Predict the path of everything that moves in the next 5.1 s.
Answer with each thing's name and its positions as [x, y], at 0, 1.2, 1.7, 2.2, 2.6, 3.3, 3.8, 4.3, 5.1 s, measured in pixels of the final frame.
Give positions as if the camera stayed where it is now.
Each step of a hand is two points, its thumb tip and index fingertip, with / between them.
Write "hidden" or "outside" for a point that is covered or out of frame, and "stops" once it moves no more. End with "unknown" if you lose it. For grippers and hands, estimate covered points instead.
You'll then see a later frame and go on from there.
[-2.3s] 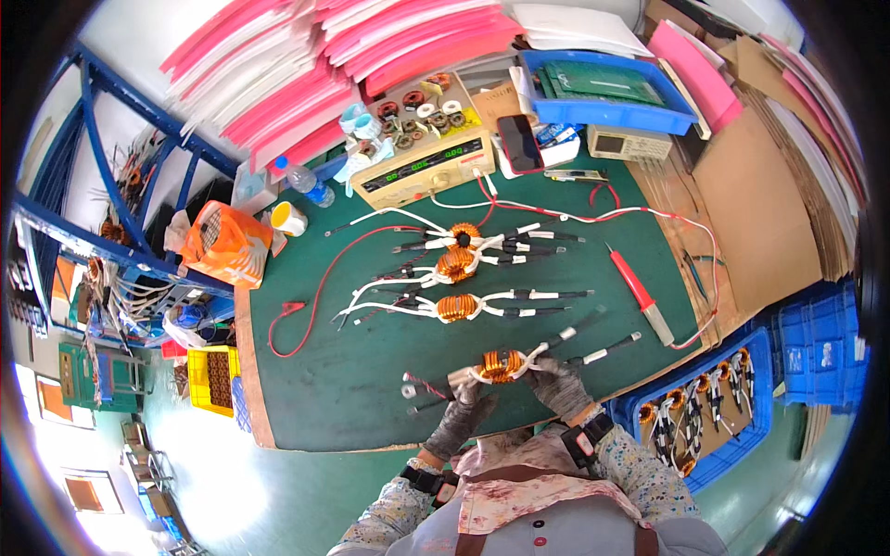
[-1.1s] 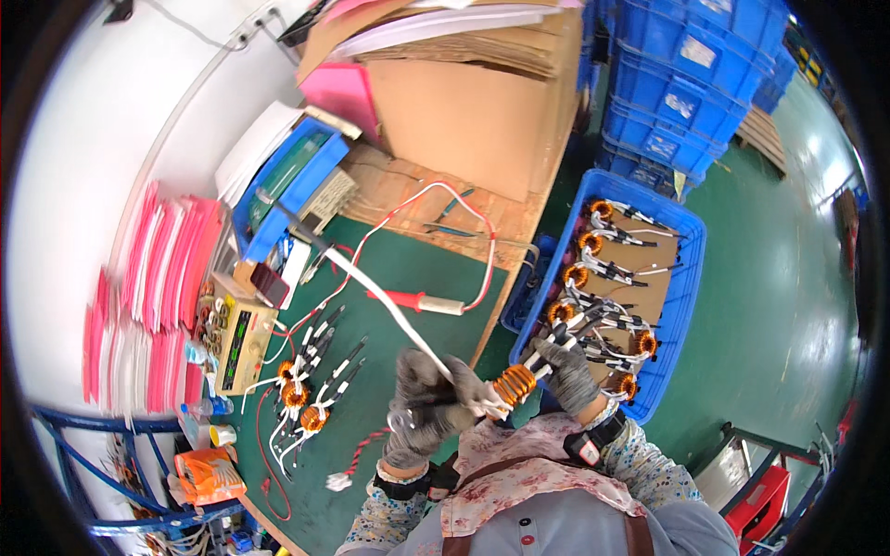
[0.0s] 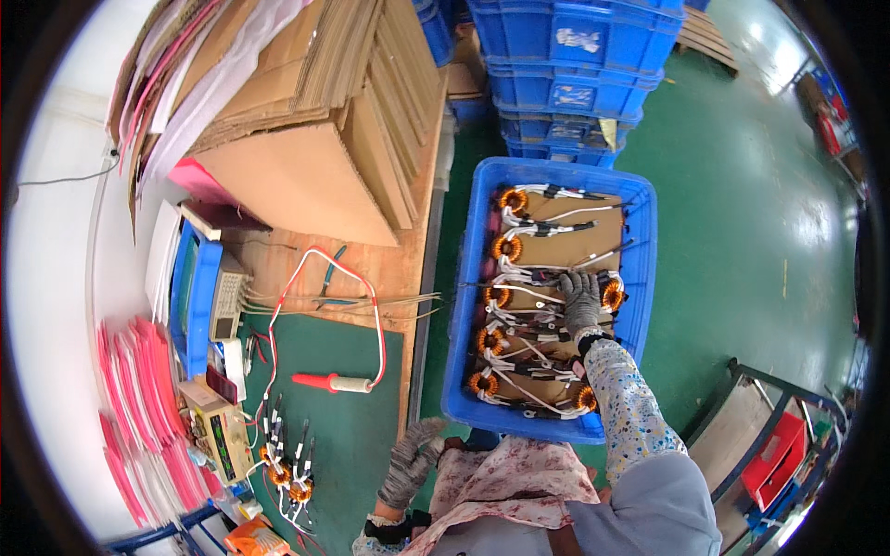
copper toroidal coil with leads: [300, 491] [300, 491] [307, 518] [289, 481] [425, 424] [616, 262] stops
left hand: [438, 443]/[440, 428] [333, 505]/[341, 494] [329, 524]/[316, 515] [303, 497]/[297, 490] [442, 439]/[427, 394] [446, 421]/[448, 405] [441, 425]/[441, 408] [429, 433]/[427, 416] [312, 492]/[323, 481]
right hand: [564, 297]/[564, 275] [338, 465]/[337, 465] [327, 491]/[324, 475] [343, 454]/[345, 425] [429, 403]/[433, 378] [567, 268]/[568, 256] [561, 288]/[562, 240] [503, 336]/[505, 329] [329, 446]/[323, 438]

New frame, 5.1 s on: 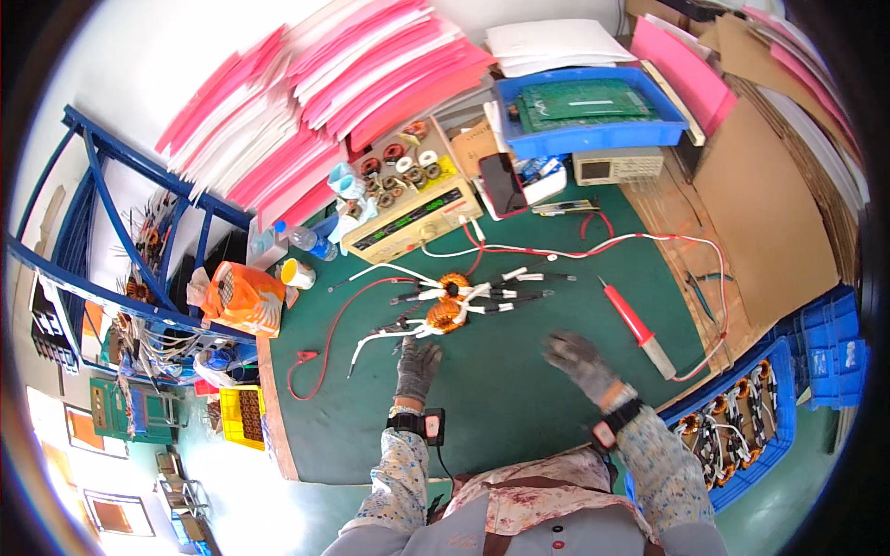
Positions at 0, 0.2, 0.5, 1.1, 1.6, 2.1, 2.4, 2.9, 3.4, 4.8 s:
copper toroidal coil with leads: [446, 316] [437, 315] [439, 332] [608, 372] [757, 444] [778, 424] [771, 425] stops
copper toroidal coil with leads: [453, 288] [453, 288] [453, 288] [453, 288] [453, 288] [453, 288] [453, 288] [453, 288] [453, 288] [511, 424]
left hand: [407, 337]/[419, 336] [401, 326]/[423, 323] [415, 342]/[424, 334] [542, 432]/[561, 392] [712, 421]/[719, 408] [720, 429]/[724, 395] [703, 432]/[702, 413] [690, 432]/[692, 414] [588, 426]/[592, 407] [476, 407]/[489, 395]
right hand: [573, 352]/[563, 336] [501, 305]/[492, 308] [516, 323]/[506, 321] [647, 367]/[638, 353] [692, 436]/[740, 401] [755, 402]/[766, 390] [752, 406]/[762, 394] [734, 412]/[754, 392] [665, 418]/[662, 408] [527, 453]/[526, 423]

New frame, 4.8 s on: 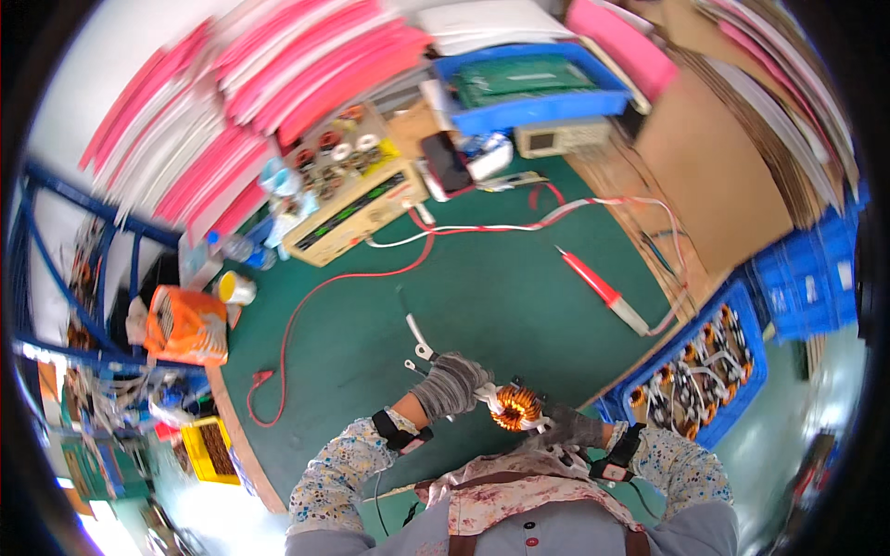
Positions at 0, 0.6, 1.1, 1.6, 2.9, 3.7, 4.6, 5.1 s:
copper toroidal coil with leads: [515, 407] [716, 381] [722, 349] [738, 331] [751, 346] hidden hidden hidden
left hand: [469, 397]/[479, 382] [650, 395]/[645, 380] [691, 356]/[679, 354] [663, 361]/[656, 343] [646, 417]/[645, 407] outside unknown
right hand: [531, 431]/[523, 402] [697, 407]/[697, 382] [696, 369]/[702, 359] [722, 345]/[732, 341] [603, 497]/[602, 491] outside unknown

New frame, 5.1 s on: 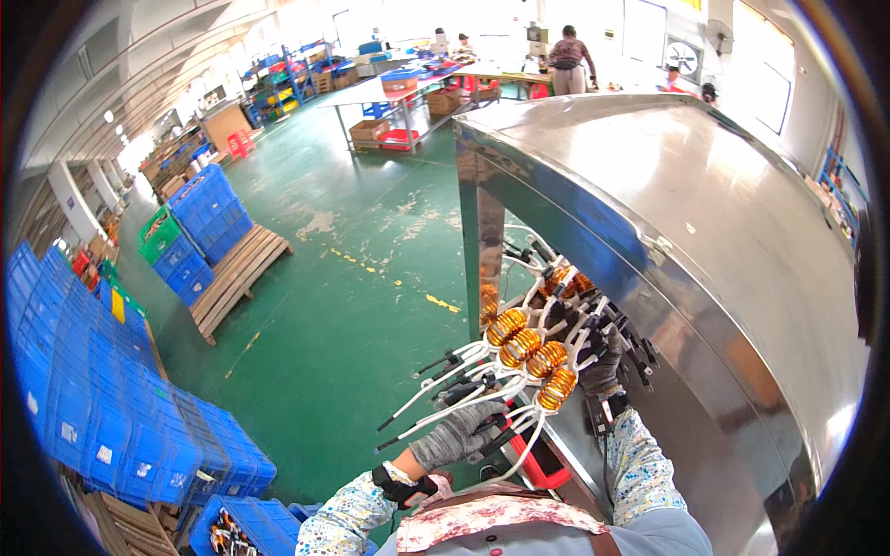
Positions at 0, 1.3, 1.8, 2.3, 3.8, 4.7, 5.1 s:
bunch of four copper coils: [533, 354] [559, 428] outside hidden hidden hidden hidden
left hand: [497, 428]/[507, 406] [461, 460]/[448, 438] outside unknown
right hand: [610, 335]/[593, 326] [654, 324]/[625, 312] outside outside unknown

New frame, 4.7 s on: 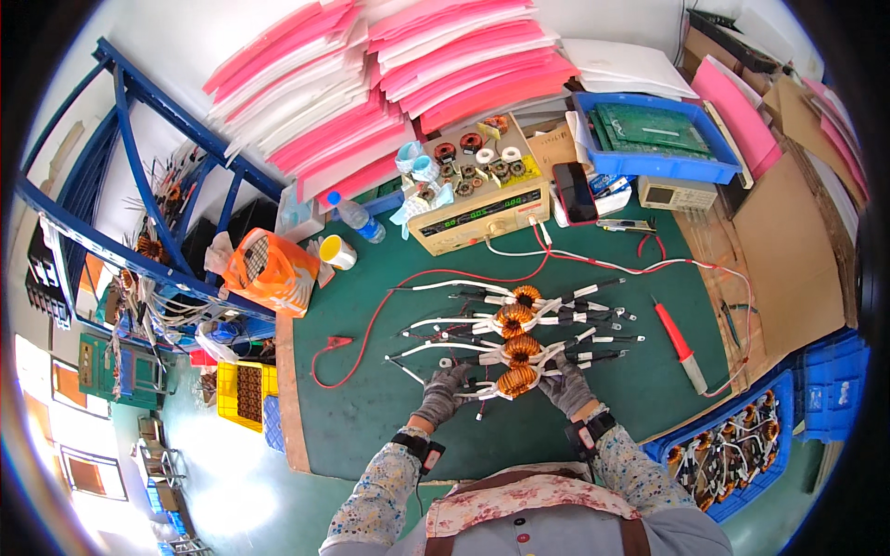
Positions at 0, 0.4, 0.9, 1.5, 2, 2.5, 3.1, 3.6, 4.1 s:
left hand: [464, 399]/[466, 367] [441, 392]/[440, 361] [499, 431]/[508, 398] [602, 514]/[610, 508] outside outside unknown
right hand: [558, 354]/[551, 353] [577, 355]/[568, 355] [570, 439]/[563, 433] outside/[597, 554] outside unknown

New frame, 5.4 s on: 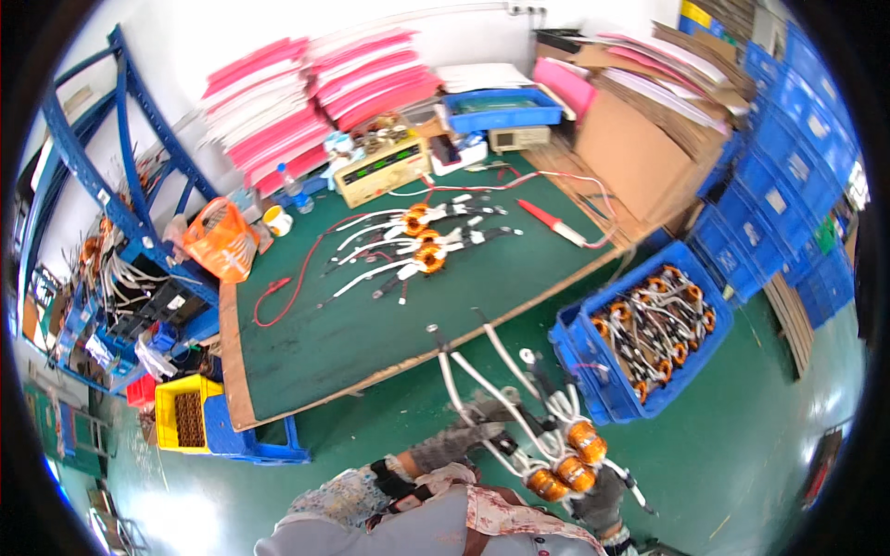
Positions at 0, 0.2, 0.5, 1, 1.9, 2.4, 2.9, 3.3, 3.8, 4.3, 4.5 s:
bunch of three copper coils: [573, 468] [497, 403] [453, 320] [456, 284] stops
red and grey test probe: [551, 222] [551, 222] [551, 222] [551, 222] [551, 222] [572, 226] [473, 257] [421, 345] [421, 356] stops
red alligator clip with lead: [278, 284] [278, 284] [278, 284] [278, 284] [278, 284] [278, 284] [278, 289] [288, 299] [318, 365] [321, 375] [322, 377]
left hand: [495, 429]/[509, 407] [410, 396]/[421, 377] [384, 354]/[391, 343] [401, 344]/[418, 347] [377, 369]/[379, 364] [325, 348]/[322, 347] [285, 305]/[277, 292] [291, 319]/[291, 309] [329, 382]/[333, 373] [330, 390]/[334, 383] [329, 391]/[334, 385]
right hand: [608, 473]/[586, 460] [510, 433]/[515, 400] [479, 336]/[473, 311] [488, 295]/[478, 274] [514, 284]/[509, 275] [594, 240]/[592, 225] [517, 273]/[504, 243] [453, 379]/[452, 350] [455, 393]/[451, 361] stops

